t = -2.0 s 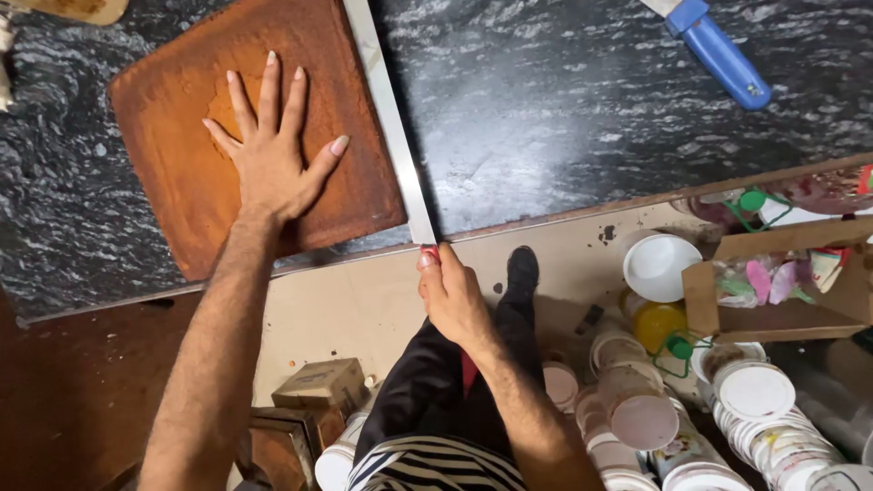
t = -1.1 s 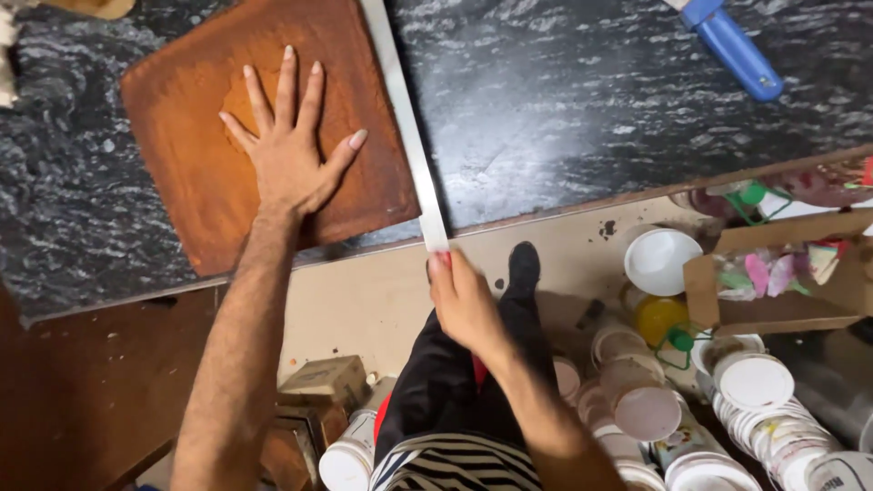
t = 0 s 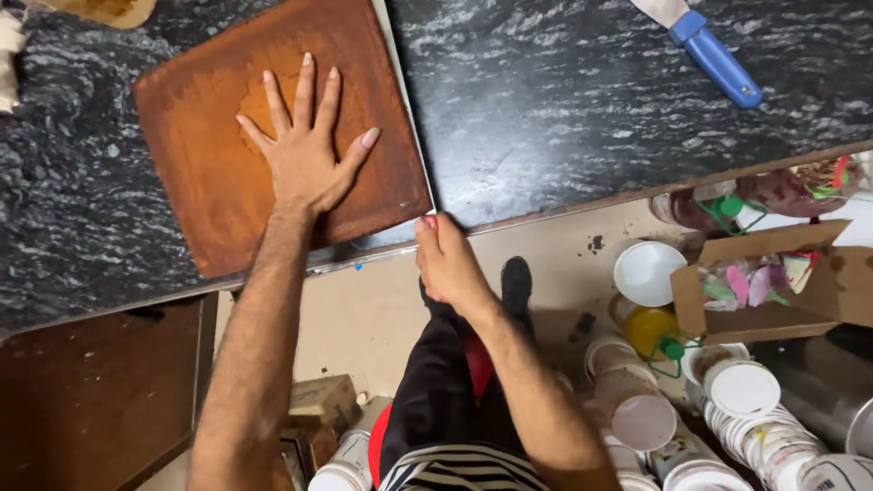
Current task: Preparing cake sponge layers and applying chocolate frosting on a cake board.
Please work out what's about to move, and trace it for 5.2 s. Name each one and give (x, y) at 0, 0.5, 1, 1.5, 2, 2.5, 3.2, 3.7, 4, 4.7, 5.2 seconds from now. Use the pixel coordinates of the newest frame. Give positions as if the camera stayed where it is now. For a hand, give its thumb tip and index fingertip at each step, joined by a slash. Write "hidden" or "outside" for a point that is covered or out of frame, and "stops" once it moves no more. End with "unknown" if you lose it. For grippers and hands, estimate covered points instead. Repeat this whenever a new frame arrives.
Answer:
long serrated knife with red handle: (404, 89) (424, 228) (422, 240) (407, 230) (401, 233) (398, 251) (380, 244) (372, 265) (365, 253) (345, 251) (328, 263)
left hand: (377, 135)/(335, 72) (377, 131)/(331, 67) (387, 136)/(346, 73) (386, 133)/(343, 71) (390, 129)/(347, 68) (391, 136)/(349, 75) (324, 135)/(267, 88) (326, 143)/(268, 96) (320, 136)/(261, 91) (283, 137)/(228, 113) (250, 150)/(199, 126)
right hand: (422, 223)/(423, 244) (428, 270)/(429, 284) (424, 283)/(424, 298) (403, 250)/(408, 266) (398, 261)/(405, 274) (406, 302)/(407, 312) (374, 264)/(381, 274) (375, 308)/(373, 311) (361, 275)/(366, 284) (339, 273)/(344, 276) (325, 286)/(328, 294)

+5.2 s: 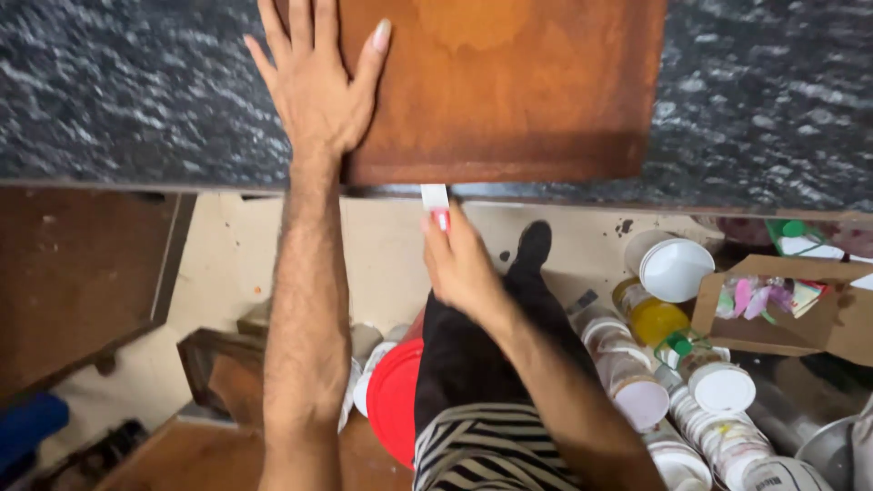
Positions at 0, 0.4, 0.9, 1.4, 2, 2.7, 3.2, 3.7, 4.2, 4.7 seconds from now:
long serrated knife with red handle: (434, 196) (427, 198) (421, 218) (398, 213) (390, 204) (377, 189) (319, 73) (365, 147) (325, 112) outside
left hand: (384, 33)/outside (386, 40)/outside (384, 43)/outside (378, 48)/outside (304, 110)/(279, 68) (305, 111)/(271, 68) (302, 107)/(237, 75) (292, 101)/(211, 79) (118, 139)/(86, 123) (317, 14)/outside
right hand: (424, 222)/(424, 231) (422, 222)/(424, 234) (411, 262)/(416, 262) (379, 244)/(382, 240) (372, 242)/(375, 239) (346, 226)/(354, 230) (354, 256)/(362, 259) (359, 280)/(362, 279) (373, 175)/(402, 164) outside

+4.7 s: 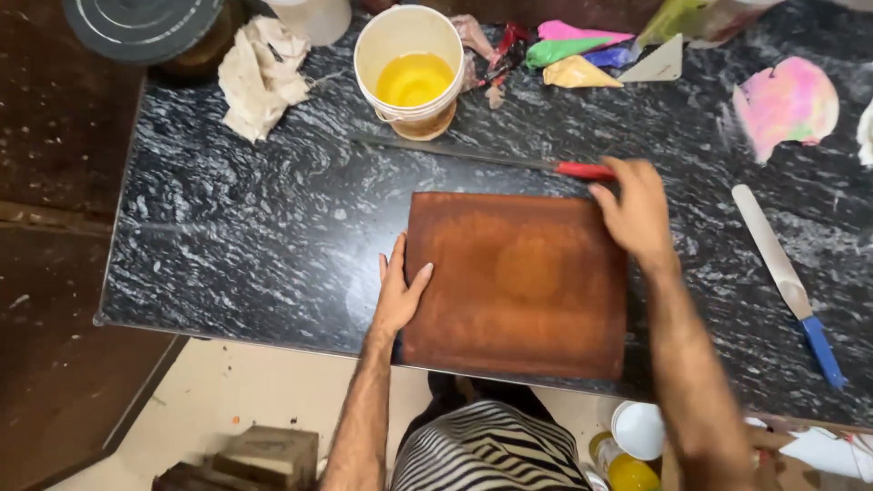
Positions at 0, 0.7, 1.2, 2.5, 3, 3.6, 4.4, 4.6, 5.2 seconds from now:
dark brown crusted sponge layer: (516, 284) (519, 286) (516, 289) (255, 265) (263, 243) stops
left hand: (430, 269)/(403, 235) (415, 253)/(423, 237) (397, 271)/(405, 234) (291, 258)/(256, 219) (522, 296)/(493, 243) (582, 325)/(569, 267) (571, 337)/(547, 284) (578, 346)/(558, 293) (570, 346)/(553, 295)
right hand: (595, 189)/(606, 159) (597, 283)/(591, 266) (588, 309)/(582, 274) (463, 263)/(516, 242) (551, 287)/(552, 268) (676, 407)/(668, 390) (611, 488)/(615, 481) (577, 452)/(575, 448) (585, 409)/(575, 405)

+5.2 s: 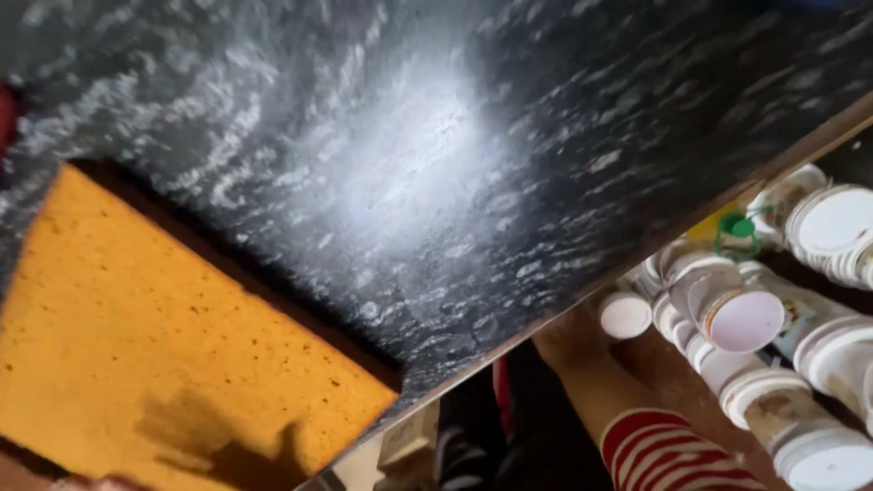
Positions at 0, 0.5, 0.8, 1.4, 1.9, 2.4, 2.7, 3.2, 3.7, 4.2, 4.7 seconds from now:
square gold cake board: hidden hidden (600, 400) outside outside outside outside outside outside outside outside
left hand: (261, 431)/(173, 402) outside outside outside outside outside outside outside outside outside outside
right hand: (498, 260)/(488, 263) (519, 300)/(517, 294) outside outside unknown

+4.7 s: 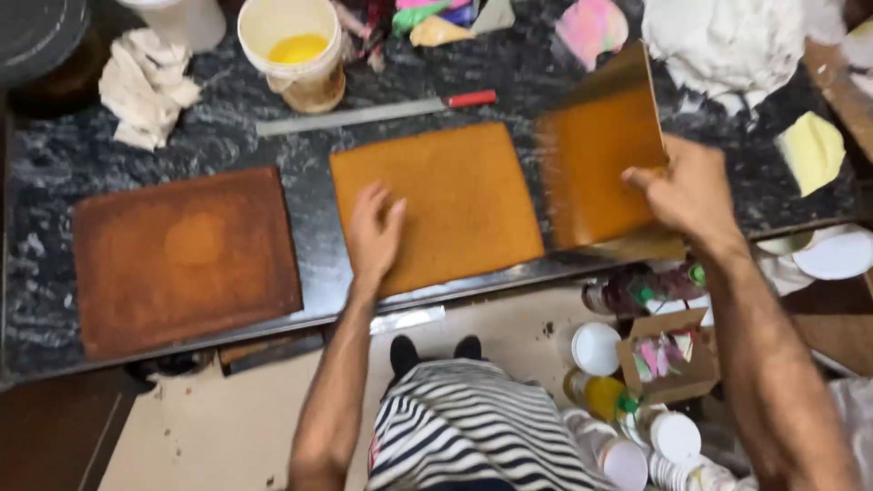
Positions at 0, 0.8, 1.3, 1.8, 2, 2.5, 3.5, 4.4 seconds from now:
square gold cake board: (603, 157) (520, 198) (518, 199) (584, 181) (600, 179) (586, 170) (593, 163) (615, 169)
left hand: (398, 205)/(382, 190) (340, 249)/(337, 231) (338, 254)/(339, 236) (340, 252)/(338, 235) (338, 253)/(337, 234) (340, 250)/(339, 232) (343, 254)/(345, 237) (465, 212)/(430, 168)
right hand: (630, 174)/(637, 144) (589, 201)/(583, 141) (589, 200)/(583, 145) (651, 183)/(646, 151) (672, 184)/(666, 141) (650, 180)/(642, 148) (621, 178)/(627, 134) (641, 190)/(651, 149)

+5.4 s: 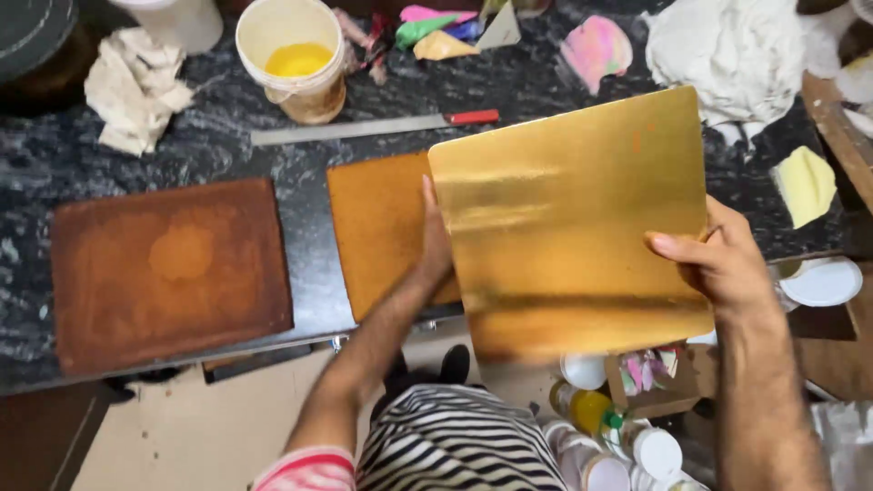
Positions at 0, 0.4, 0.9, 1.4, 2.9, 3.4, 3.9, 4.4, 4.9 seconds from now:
square gold cake board: (573, 225) (612, 212) (586, 193) (497, 226) (539, 200) (575, 211) (571, 214) (579, 219) (612, 218)
left hand: (498, 220)/(493, 180) (501, 220)/(483, 184) (421, 228)/(389, 202) (302, 287)/(312, 259) (360, 341)/(330, 317) (347, 282)/(320, 263) (453, 240)/(423, 193) (440, 215)/(398, 180) (478, 230)/(446, 185)
right hand: (650, 236)/(654, 184) (635, 226)/(646, 191) (595, 216)/(606, 167) (556, 228)/(554, 181) (597, 211)/(595, 168) (595, 219)/(597, 191) (608, 226)/(614, 187) (634, 234)/(639, 190) (665, 241)/(676, 194)

